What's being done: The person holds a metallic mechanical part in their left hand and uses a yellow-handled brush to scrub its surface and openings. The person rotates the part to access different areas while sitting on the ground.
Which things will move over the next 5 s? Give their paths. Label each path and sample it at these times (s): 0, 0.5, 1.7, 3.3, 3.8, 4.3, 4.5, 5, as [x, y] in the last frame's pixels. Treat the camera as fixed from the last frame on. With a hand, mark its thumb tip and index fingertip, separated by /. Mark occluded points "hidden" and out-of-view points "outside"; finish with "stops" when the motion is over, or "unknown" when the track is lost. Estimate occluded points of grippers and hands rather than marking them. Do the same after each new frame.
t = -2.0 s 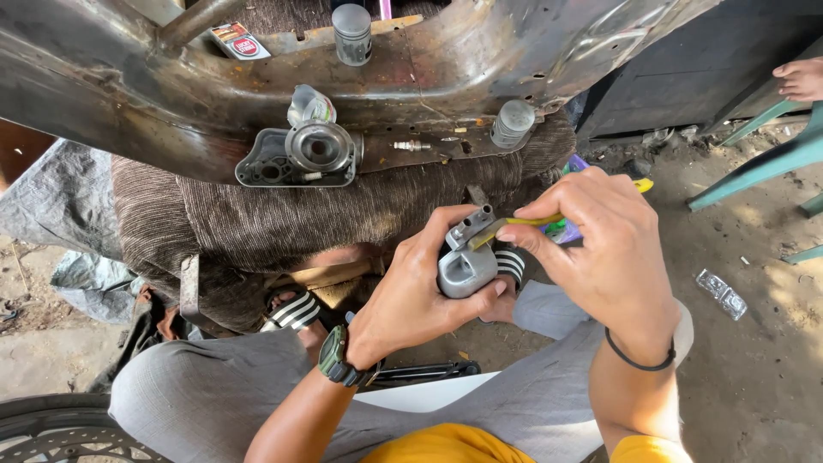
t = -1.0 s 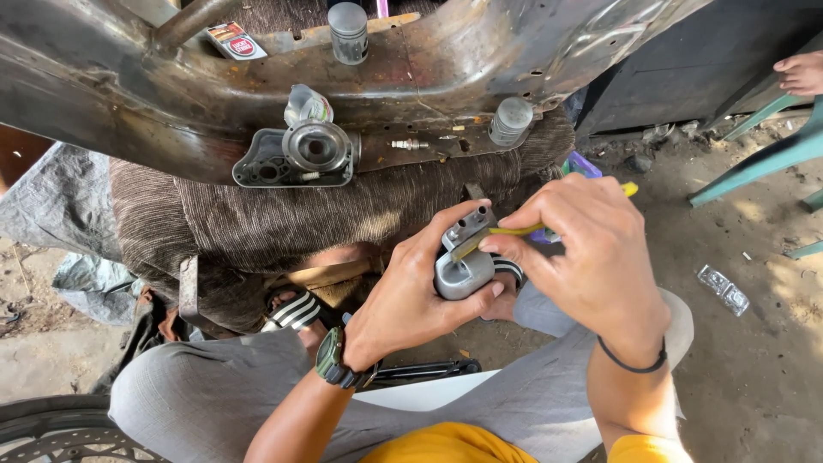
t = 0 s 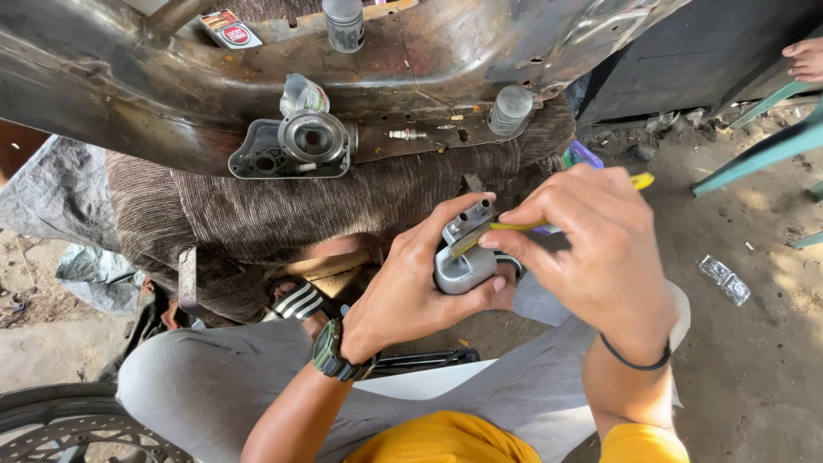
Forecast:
gray metal carburetor part: [465, 250] [476, 252] [449, 242] [474, 326] [487, 317] [463, 312] [470, 324] [474, 331]
yellow-handled brush: [553, 216] [564, 221] [531, 215] hidden hidden [661, 236] [629, 273] [583, 285]
left hand: [504, 286]/[490, 198] [508, 288]/[501, 196] [481, 279]/[472, 186] [489, 354]/[470, 305] [512, 354]/[478, 275] [486, 350]/[465, 261] [491, 367]/[478, 274] [498, 369]/[483, 276]
right hand: [484, 236]/[517, 227] [491, 237]/[526, 230] [454, 242]/[491, 226] unknown

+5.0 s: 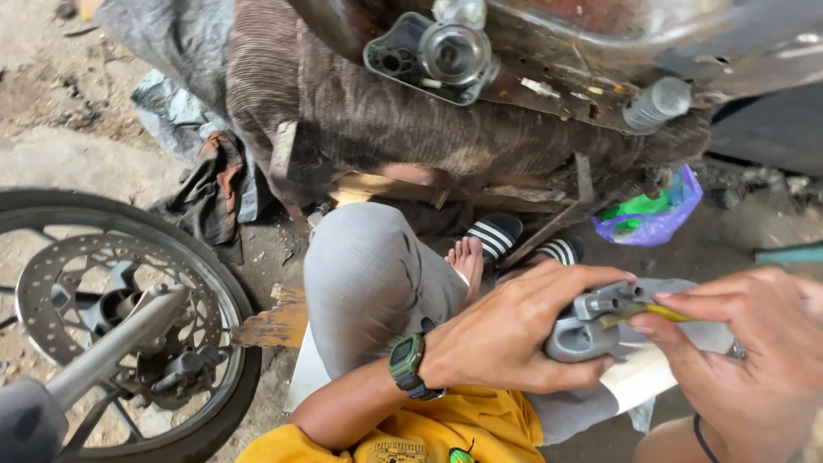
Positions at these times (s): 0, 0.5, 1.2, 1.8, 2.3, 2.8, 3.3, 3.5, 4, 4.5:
gray metal carburetor part: [592, 323] [602, 350] [629, 381] [609, 365] [594, 260] [581, 200] [586, 209] [611, 218] [602, 223] [586, 251]
yellow-handled brush: [720, 322] [735, 346] [778, 391] [788, 360] [729, 247] [749, 189] [767, 203] [793, 224] [749, 212] [732, 253]
left hand: [605, 366]/[626, 276] [622, 397]/[641, 308] [652, 428]/[675, 338] [639, 418]/[657, 321] [624, 307]/[643, 219] [610, 244]/[630, 161] [611, 264]/[637, 169] [636, 274]/[668, 180] [637, 267]/[651, 186] [621, 298]/[636, 211]
right hand: [630, 317]/[663, 304] [640, 339]/[677, 339] [684, 384]/[724, 371] [666, 361]/[736, 360] [608, 268]/[670, 254] [628, 198]/[683, 201] [633, 203]/[699, 206] [653, 222]/[721, 225] [641, 226]/[687, 220] [625, 247]/[677, 252]

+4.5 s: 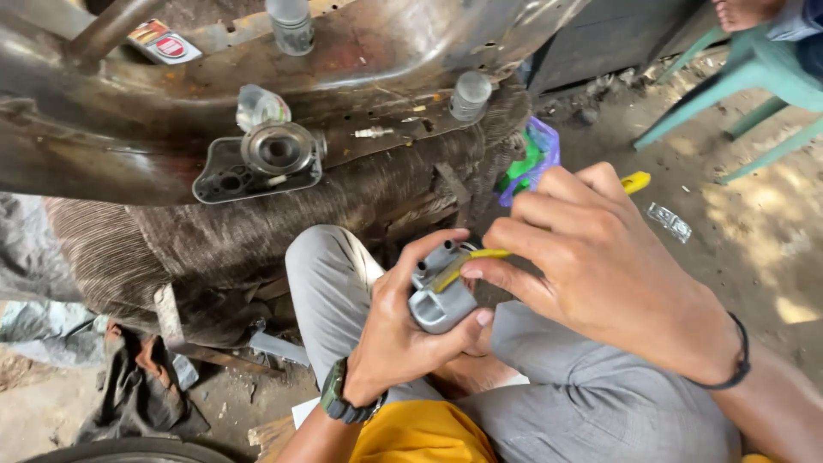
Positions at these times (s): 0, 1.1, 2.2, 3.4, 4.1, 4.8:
gray metal carburetor part: [442, 289] [485, 355] [452, 345] [460, 342] [451, 345] [443, 357]
yellow-handled brush: [540, 234] [599, 298] [535, 312] [536, 315] [541, 303] [537, 318]
left hand: [488, 313]/[461, 234] [539, 388]/[508, 294] [494, 376]/[475, 294] [499, 370]/[480, 294] [488, 371]/[470, 293] [481, 380]/[465, 303]
right hand: [466, 271]/[506, 252] [528, 346]/[563, 310] [473, 334]/[498, 316] [479, 328]/[500, 318] [490, 319]/[511, 314] [478, 334]/[501, 326]

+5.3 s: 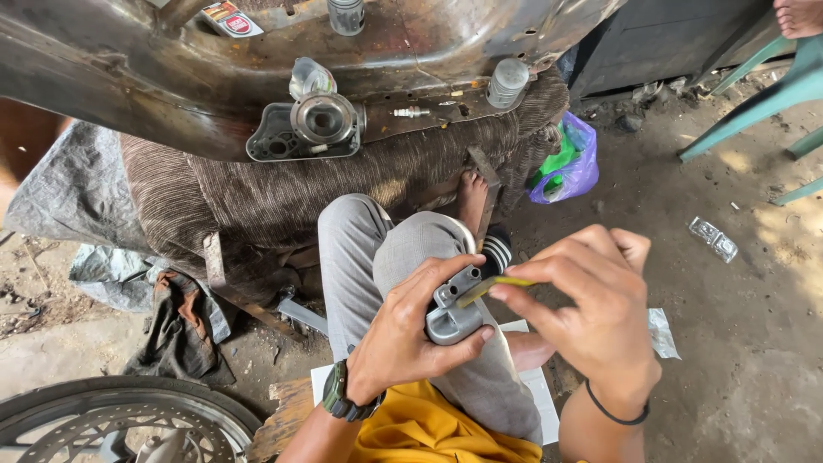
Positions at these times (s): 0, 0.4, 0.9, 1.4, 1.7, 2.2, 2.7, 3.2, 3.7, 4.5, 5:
gray metal carburetor part: [455, 306] [450, 305] [453, 299] [447, 297] [445, 297] [442, 300] [440, 300] [450, 303] [443, 295] stops
yellow-handled brush: [550, 277] [554, 282] [530, 320] [533, 312] [527, 318] [528, 325] [526, 321] [529, 314] [508, 308] [516, 309] [512, 316]
left hand: [490, 331]/[478, 258] [485, 318]/[471, 255] [479, 306]/[470, 251] [477, 300]/[461, 249] [475, 302]/[457, 249] [473, 306]/[451, 249] [473, 306]/[450, 252] [476, 309]/[458, 253] [473, 304]/[452, 245] stops
right hand: [492, 285]/[511, 284] [497, 291]/[515, 278] [490, 309]/[502, 318] [491, 303]/[505, 307] [483, 315]/[497, 316] [483, 323]/[495, 316] [481, 318]/[495, 321] [483, 308]/[498, 309] [461, 308]/[475, 305] [469, 305]/[484, 302] [467, 313]/[475, 305]

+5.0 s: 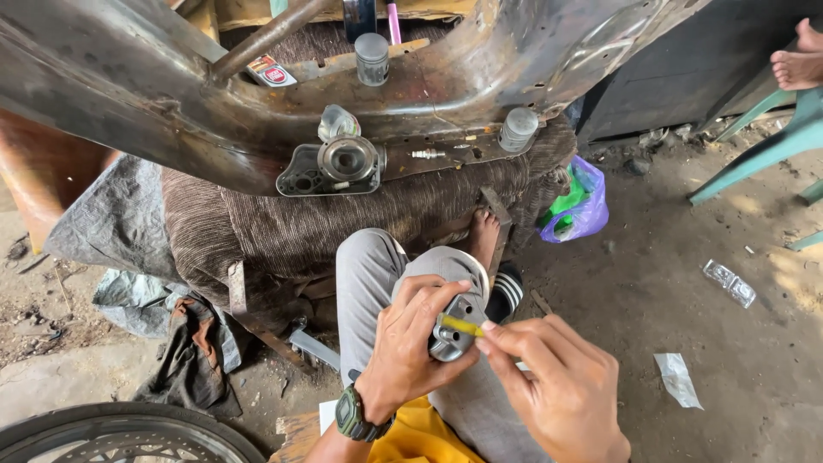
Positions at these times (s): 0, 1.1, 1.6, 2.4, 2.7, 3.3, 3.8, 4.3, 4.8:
gray metal carburetor part: [454, 328] [461, 330] [456, 328] [456, 330] [453, 330] [463, 348] [461, 344] [446, 345] [450, 347]
yellow-handled brush: [523, 346] [532, 343] [536, 347] [544, 352] [546, 353] [562, 342] [549, 342] [560, 308] [563, 316]
left hand: [479, 336]/[464, 282] [482, 329]/[473, 284] [480, 325]/[468, 281] [479, 329]/[470, 285] [477, 328]/[466, 287] [494, 344]/[487, 305] [491, 344]/[480, 301] [487, 369]/[477, 304] [489, 365]/[482, 305]
right hand: [480, 342]/[488, 334] [493, 337]/[502, 336] [497, 342]/[507, 342] [505, 348]/[513, 344] [505, 347]/[512, 341] [523, 336]/[523, 325] [511, 334]/[515, 321] [516, 326]/[511, 320] [509, 324]/[506, 319]

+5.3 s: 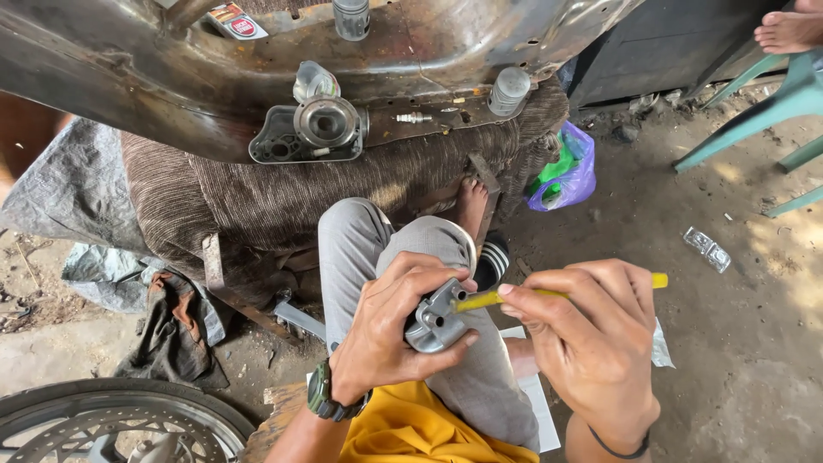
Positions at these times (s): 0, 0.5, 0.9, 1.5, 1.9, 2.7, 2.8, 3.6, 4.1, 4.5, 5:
gray metal carburetor part: [437, 318] [442, 305] [442, 305] [434, 304] [435, 309] [436, 322] [434, 321] [420, 317] [430, 318] [431, 318] [437, 306]
yellow-handled brush: [559, 292] [522, 329] [515, 324] [522, 333] [555, 316] [554, 275] [552, 276] [552, 265] [535, 278] stops
left hand: [476, 333]/[463, 274] [470, 312]/[453, 262] [461, 316]/[452, 259] [461, 302]/[447, 261] [466, 305]/[448, 265] [474, 332]/[466, 274] [474, 331]/[462, 276] [463, 344]/[453, 278] [469, 361]/[468, 291] [466, 358]/[469, 297] [459, 336]/[467, 258]
right hand: [525, 286]/[506, 295] [487, 324]/[493, 315] [477, 318]/[484, 314] [482, 325]/[488, 320] [512, 312]/[518, 311] [504, 285]/[497, 281] [507, 282]/[498, 282] [510, 275]/[498, 279] [485, 281]/[462, 266] [475, 287]/[453, 282] [469, 273]/[465, 261]

